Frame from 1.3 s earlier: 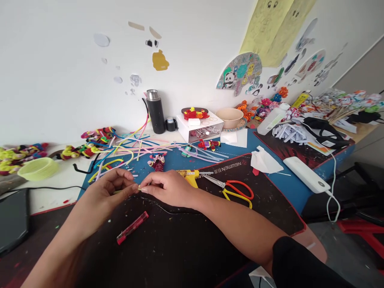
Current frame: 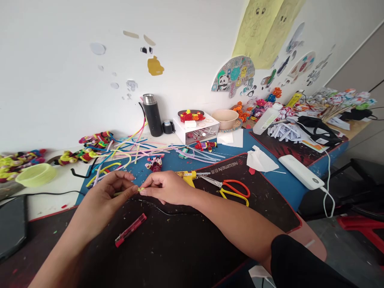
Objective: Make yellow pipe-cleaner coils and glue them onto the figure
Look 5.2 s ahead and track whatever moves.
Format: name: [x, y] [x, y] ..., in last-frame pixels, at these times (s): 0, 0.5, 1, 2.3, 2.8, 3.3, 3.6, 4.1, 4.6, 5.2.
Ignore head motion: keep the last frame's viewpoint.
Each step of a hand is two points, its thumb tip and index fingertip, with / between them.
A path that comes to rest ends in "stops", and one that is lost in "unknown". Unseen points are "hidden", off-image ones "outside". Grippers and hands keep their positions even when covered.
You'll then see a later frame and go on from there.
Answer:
short yellow pipe cleaner with coiled tip: [129, 190] [130, 191] [130, 192] [129, 180] stops
left hand: [141, 184]/[133, 179] [141, 185]/[134, 179] [143, 186]/[134, 178] [142, 178]/[137, 178] [143, 176]/[137, 179] [141, 177]/[137, 179] [139, 177]/[134, 176] [141, 178]/[136, 174] stops
right hand: [133, 196]/[141, 193] [134, 199]/[142, 194] [134, 199]/[142, 194] [139, 179]/[144, 181] [139, 176]/[145, 180] [139, 176]/[145, 179] [143, 172]/[148, 177] [139, 176]/[147, 179] [137, 184]/[141, 180] [138, 182]/[143, 183]

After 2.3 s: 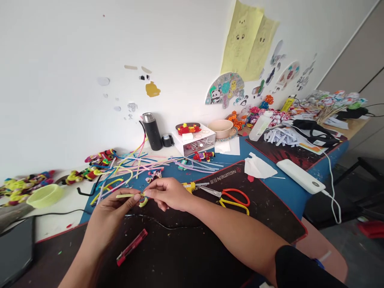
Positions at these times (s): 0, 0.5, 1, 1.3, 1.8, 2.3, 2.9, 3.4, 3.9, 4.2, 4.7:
short yellow pipe cleaner with coiled tip: [130, 195] [130, 196] [132, 195] [129, 197] [132, 196] [132, 195] [132, 196] [122, 196] [119, 193] [122, 190] [120, 190]
long red lighter: [132, 246] [132, 246] [132, 246] [132, 246] [132, 246] [132, 246] [132, 246] [132, 246] [128, 251] [126, 251] [141, 216]
left hand: [142, 193]/[138, 193] [143, 191]/[138, 194] [141, 192]/[138, 194] [139, 192]/[135, 192] [141, 193]/[137, 189] [141, 192]/[137, 192] [143, 192]/[138, 193] [133, 194]/[128, 195] [127, 186]/[120, 192] [130, 187]/[128, 186] [128, 188]/[125, 190]
right hand: [139, 194]/[145, 195] [139, 192]/[145, 194] [139, 191]/[145, 193] [142, 187]/[148, 192] [139, 191]/[148, 193] [137, 199]/[142, 195] [138, 197]/[143, 197] [138, 199]/[140, 200] [128, 263]/[131, 250] [123, 259]/[134, 248] [132, 211]/[137, 223]

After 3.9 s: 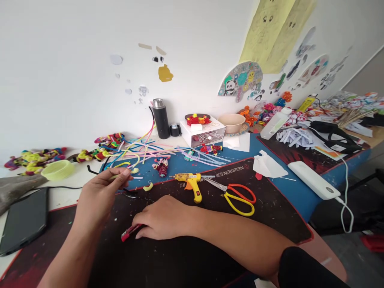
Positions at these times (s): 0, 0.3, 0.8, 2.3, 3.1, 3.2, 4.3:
short yellow pipe cleaner with coiled tip: [126, 174] [130, 172] [127, 171] [139, 174] [138, 173] [139, 173] [145, 176]
long red lighter: [131, 230] [130, 229] [146, 199] [160, 191] [161, 194] [161, 194] hidden
left hand: [135, 168]/[127, 173] [137, 170]/[135, 168] [136, 170]/[132, 172] [142, 174]/[139, 172] [140, 171]/[136, 182] [142, 171]/[137, 183] [145, 173]/[138, 188]
right hand: [131, 240]/[134, 229] [127, 236]/[137, 227] [138, 193]/[142, 205] [146, 176]/[147, 192] [143, 178]/[149, 195] [142, 178]/[152, 197] [145, 188]/[159, 195]

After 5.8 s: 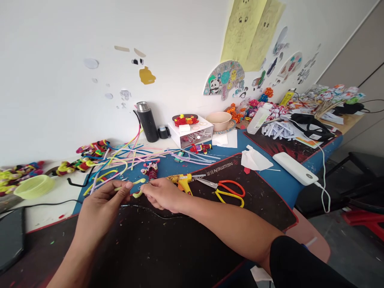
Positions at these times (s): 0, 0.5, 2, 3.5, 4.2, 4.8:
left hand: [136, 183]/[129, 189] [131, 182]/[127, 198] [141, 182]/[131, 198] [133, 181]/[126, 196] [131, 182]/[124, 199] [134, 181]/[126, 201]

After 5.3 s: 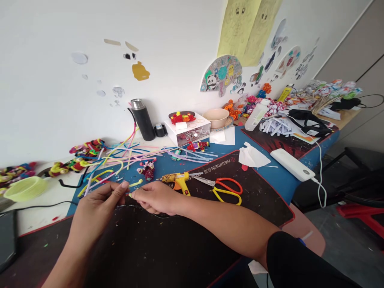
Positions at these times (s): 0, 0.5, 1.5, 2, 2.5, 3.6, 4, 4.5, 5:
short yellow pipe cleaner with coiled tip: [130, 186] [114, 181] [117, 180] [118, 181] [119, 185] [120, 184] [122, 186] stops
long red lighter: hidden [124, 222] [110, 236] stops
left hand: [131, 182]/[122, 201] [110, 179]/[104, 198] [112, 182]/[109, 193] [116, 180]/[111, 197] [128, 182]/[125, 190] [124, 181]/[121, 194] [125, 182]/[123, 193] stops
right hand: [129, 196]/[144, 201] [110, 244]/[121, 234] [124, 177]/[128, 181] [120, 182]/[124, 179] [116, 185]/[127, 183] [118, 181]/[126, 179] [120, 185]/[127, 183] [119, 185]/[131, 183] [119, 184]/[132, 183]

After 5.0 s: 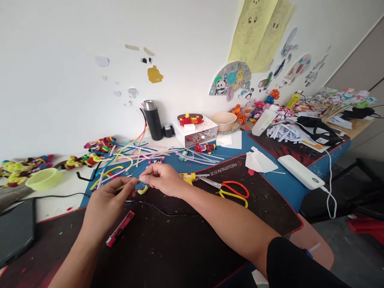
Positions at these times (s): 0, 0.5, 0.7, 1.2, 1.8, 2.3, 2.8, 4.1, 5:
red and yellow handled scissors: [223, 188] [223, 188] [223, 188] [223, 188] [223, 188] [223, 188] [223, 188] [226, 191] [216, 218]
right hand: [132, 180]/[143, 179] [132, 181]/[142, 179] [132, 178]/[142, 178] [131, 179]/[138, 178] [131, 181]/[142, 182] [132, 180]/[142, 180] [144, 171]/[153, 177] [236, 204]/[229, 194] [231, 229]/[212, 224]

